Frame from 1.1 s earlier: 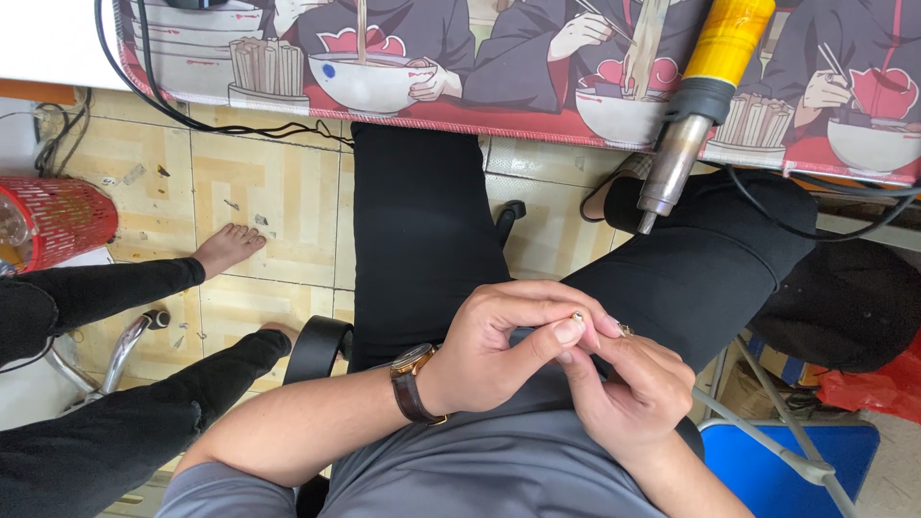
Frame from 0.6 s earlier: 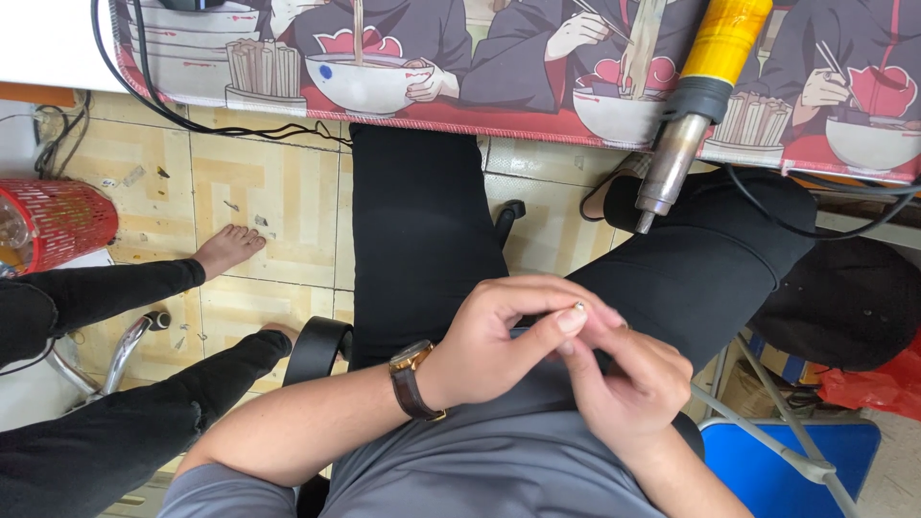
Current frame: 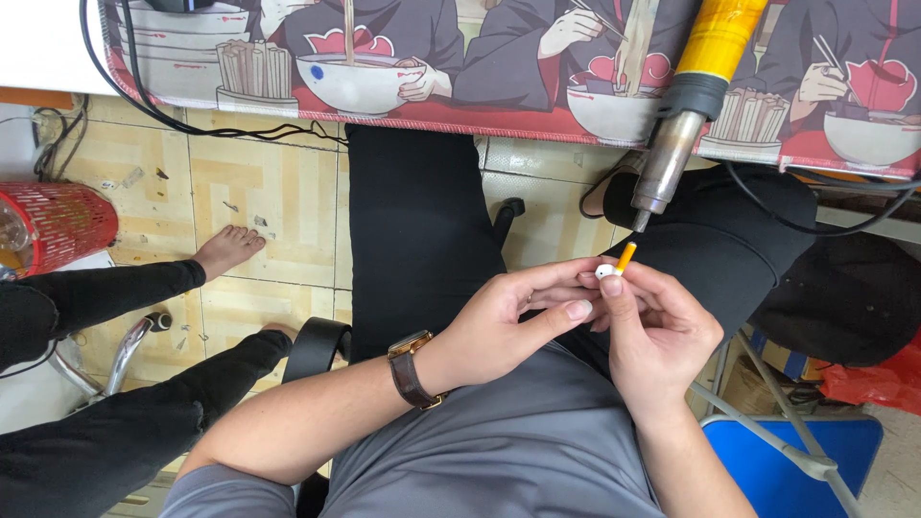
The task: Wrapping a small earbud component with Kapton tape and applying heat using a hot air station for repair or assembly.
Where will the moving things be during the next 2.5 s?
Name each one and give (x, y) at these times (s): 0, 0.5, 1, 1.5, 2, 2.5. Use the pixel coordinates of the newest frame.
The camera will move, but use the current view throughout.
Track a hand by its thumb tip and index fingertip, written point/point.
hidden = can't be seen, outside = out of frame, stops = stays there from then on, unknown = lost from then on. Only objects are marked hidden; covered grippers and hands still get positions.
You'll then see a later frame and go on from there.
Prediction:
small white earbud with amber Kapton-taped stem: (614, 266) (595, 295) (578, 312) (577, 310) stops
left hand: (589, 315)/(603, 264) (580, 304)/(607, 262) (578, 313)/(609, 321) (577, 313)/(607, 325) (572, 313)/(596, 335) (574, 306)/(599, 323)
right hand: (607, 275)/(614, 260) (584, 299)/(593, 287) (564, 327)/(584, 311) (562, 328)/(586, 311) (557, 332)/(581, 314) (556, 330)/(576, 310)

